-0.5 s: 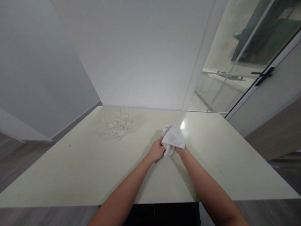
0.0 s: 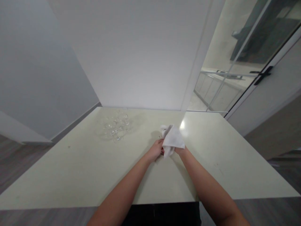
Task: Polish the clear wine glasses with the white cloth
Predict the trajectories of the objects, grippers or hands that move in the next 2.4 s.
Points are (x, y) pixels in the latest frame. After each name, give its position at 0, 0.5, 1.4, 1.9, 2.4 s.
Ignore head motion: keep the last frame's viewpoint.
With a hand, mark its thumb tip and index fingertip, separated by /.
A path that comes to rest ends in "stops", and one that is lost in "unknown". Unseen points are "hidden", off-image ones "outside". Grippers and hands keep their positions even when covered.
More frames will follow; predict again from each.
white cloth: (173, 139) (177, 137) (169, 145) (168, 143) (167, 143)
clear wine glass: (163, 135) (167, 139) (163, 147) (154, 144) (153, 143)
left hand: (168, 140)/(168, 147) (168, 144)/(164, 151) (163, 145)/(160, 146) (165, 142)/(161, 138) (163, 139)/(159, 138)
right hand: (169, 133)/(163, 136) (171, 135)/(166, 134) (164, 145)/(166, 143) (162, 146)/(163, 143) (160, 149)/(160, 144)

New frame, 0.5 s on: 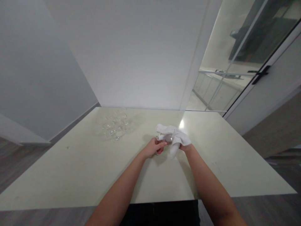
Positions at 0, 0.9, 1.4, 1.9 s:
white cloth: (176, 136) (168, 145) (167, 142) (166, 142)
clear wine glass: (166, 139) (163, 147) (153, 143) (152, 142)
left hand: (167, 143)/(163, 151) (162, 144)/(159, 145) (164, 142)/(161, 137) (162, 139)/(158, 138)
right hand: (170, 135)/(165, 134) (163, 145)/(166, 143) (161, 146)/(162, 143) (160, 148)/(159, 144)

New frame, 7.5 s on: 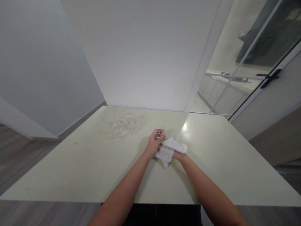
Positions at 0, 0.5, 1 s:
left hand: (164, 134)/(163, 132) (156, 129)/(159, 130) (160, 131)/(162, 130)

